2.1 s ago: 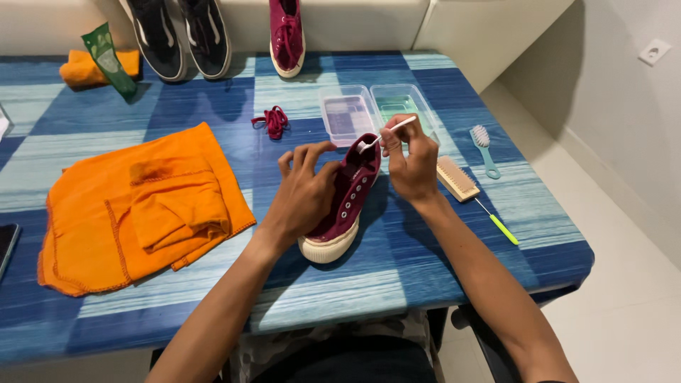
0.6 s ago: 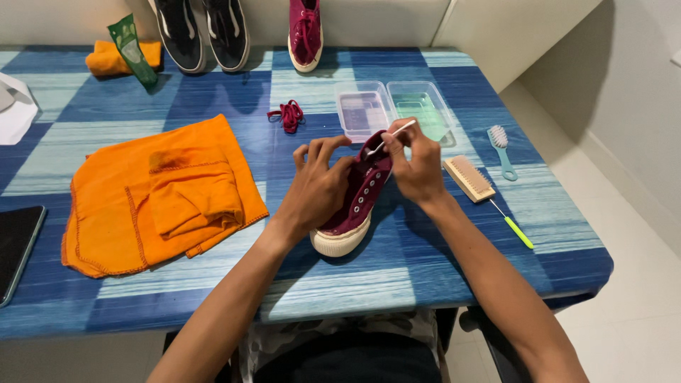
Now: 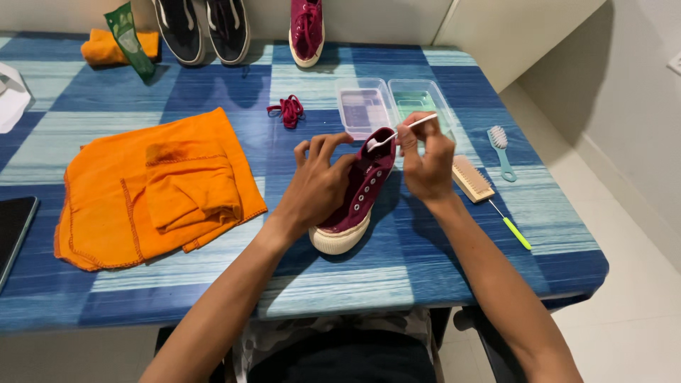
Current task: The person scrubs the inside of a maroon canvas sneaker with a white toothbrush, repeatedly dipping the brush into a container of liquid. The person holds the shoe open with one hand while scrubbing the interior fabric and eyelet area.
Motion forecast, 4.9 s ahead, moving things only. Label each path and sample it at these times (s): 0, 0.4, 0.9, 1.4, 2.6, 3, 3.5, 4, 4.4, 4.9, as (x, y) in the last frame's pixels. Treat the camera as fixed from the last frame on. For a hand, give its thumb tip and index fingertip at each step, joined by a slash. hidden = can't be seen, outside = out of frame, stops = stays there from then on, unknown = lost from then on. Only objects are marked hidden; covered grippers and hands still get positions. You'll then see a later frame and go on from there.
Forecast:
white toothbrush: (401, 131) (395, 134) (399, 131) (395, 133) (382, 141) (384, 140) (396, 133) (394, 134) (389, 136) (387, 136)
right hand: (402, 122)/(406, 127) (397, 124)/(395, 131) (393, 128)/(395, 133) (395, 127)/(398, 132) (378, 137)/(379, 140) (377, 137)/(382, 140) (391, 130)/(393, 132) (392, 130)/(396, 130) (389, 131)/(392, 132) (385, 133)/(387, 132)

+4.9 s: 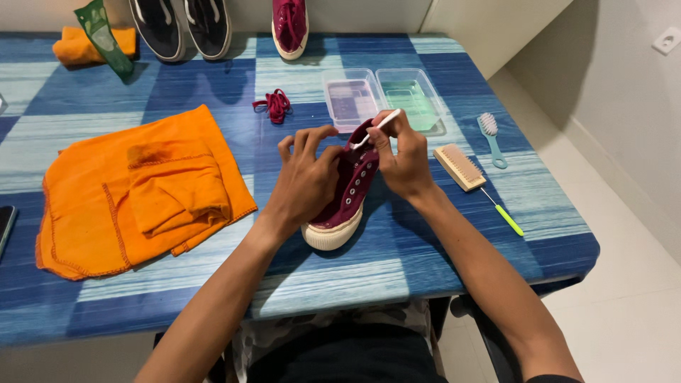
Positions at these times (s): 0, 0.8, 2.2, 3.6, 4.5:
white toothbrush: (376, 128) (373, 128) (375, 130) (376, 128) (387, 102)
right hand: (374, 125)/(376, 124) (368, 126)/(373, 124) (370, 126)/(374, 127) (372, 124)/(377, 122) (394, 101)/(389, 100)

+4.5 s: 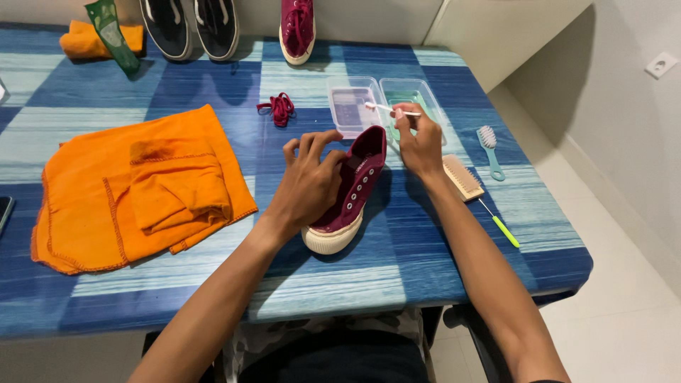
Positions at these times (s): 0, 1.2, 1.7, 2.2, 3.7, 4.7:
maroon canvas sneaker without laces: (348, 191) (330, 197) (329, 197) (328, 198) (339, 186) (339, 185)
white toothbrush: (393, 110) (395, 117) (393, 113) (390, 120) (403, 127) (380, 134)
left hand: (335, 167)/(341, 160) (324, 164)/(331, 161) (323, 165)/(329, 161) (322, 163)/(330, 161) (326, 165)/(333, 145) (327, 165)/(335, 145)
right hand: (399, 109)/(395, 108) (414, 110)/(403, 115) (411, 106)/(401, 112) (406, 110)/(397, 119) (424, 106)/(408, 117) (385, 126)/(386, 126)

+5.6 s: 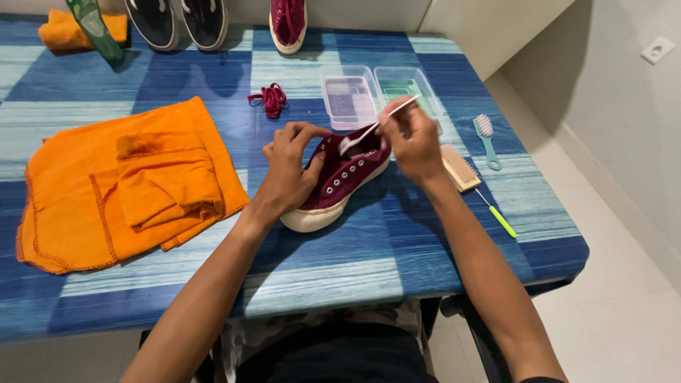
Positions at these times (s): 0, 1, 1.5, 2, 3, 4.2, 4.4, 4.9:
white toothbrush: (379, 122) (390, 119) (377, 127) (393, 116) (393, 114) (376, 126) (381, 122) (380, 121)
left hand: (321, 158)/(328, 137) (337, 157)/(336, 155) (335, 155)/(339, 135) stops
right hand: (385, 110)/(387, 113) (390, 110)/(395, 109) (376, 120)/(382, 119) (392, 107)/(395, 109) (392, 107)/(396, 107) (372, 121)/(377, 117) (383, 113)/(387, 111) (376, 119)/(382, 115)

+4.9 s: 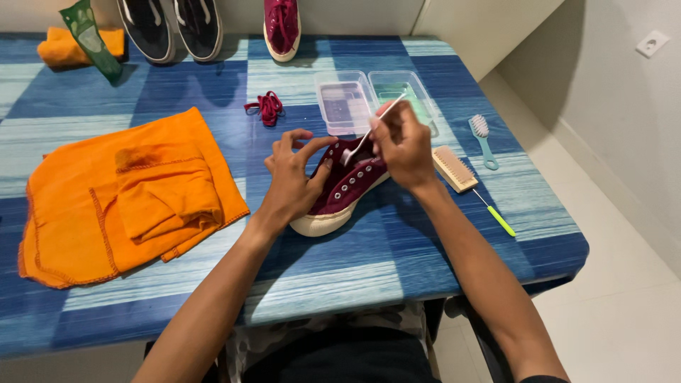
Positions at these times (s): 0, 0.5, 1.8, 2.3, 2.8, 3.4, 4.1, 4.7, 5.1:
white toothbrush: (375, 126) (379, 121) (378, 124) (362, 134) (378, 123) (367, 132) (368, 130) (358, 141) (356, 139)
left hand: (329, 164)/(336, 142) (329, 165)/(336, 141) (328, 168)/(335, 142) (326, 178)/(337, 143) (319, 173)/(338, 144) (315, 172)/(341, 144) stops
right hand: (370, 123)/(376, 120) (383, 112)/(387, 111) (378, 117)/(383, 114) (357, 131)/(364, 127) (377, 117)/(381, 115) (364, 129)/(366, 124) (365, 128)/(367, 125) (361, 130)/(364, 126) (354, 138)/(358, 132)

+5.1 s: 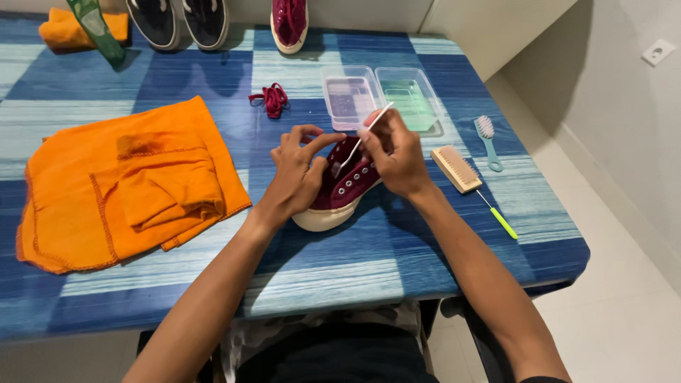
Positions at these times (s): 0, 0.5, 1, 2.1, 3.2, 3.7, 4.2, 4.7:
white toothbrush: (363, 135) (374, 127) (368, 133) (373, 130) (367, 135) (382, 121) (376, 125) (390, 115)
right hand: (360, 133)/(365, 128) (373, 123)/(376, 118) (372, 125)/(374, 120) (379, 120)/(380, 115) (373, 123)/(375, 118) (380, 119)/(384, 113) (385, 113)/(387, 110) (392, 110)/(393, 106)

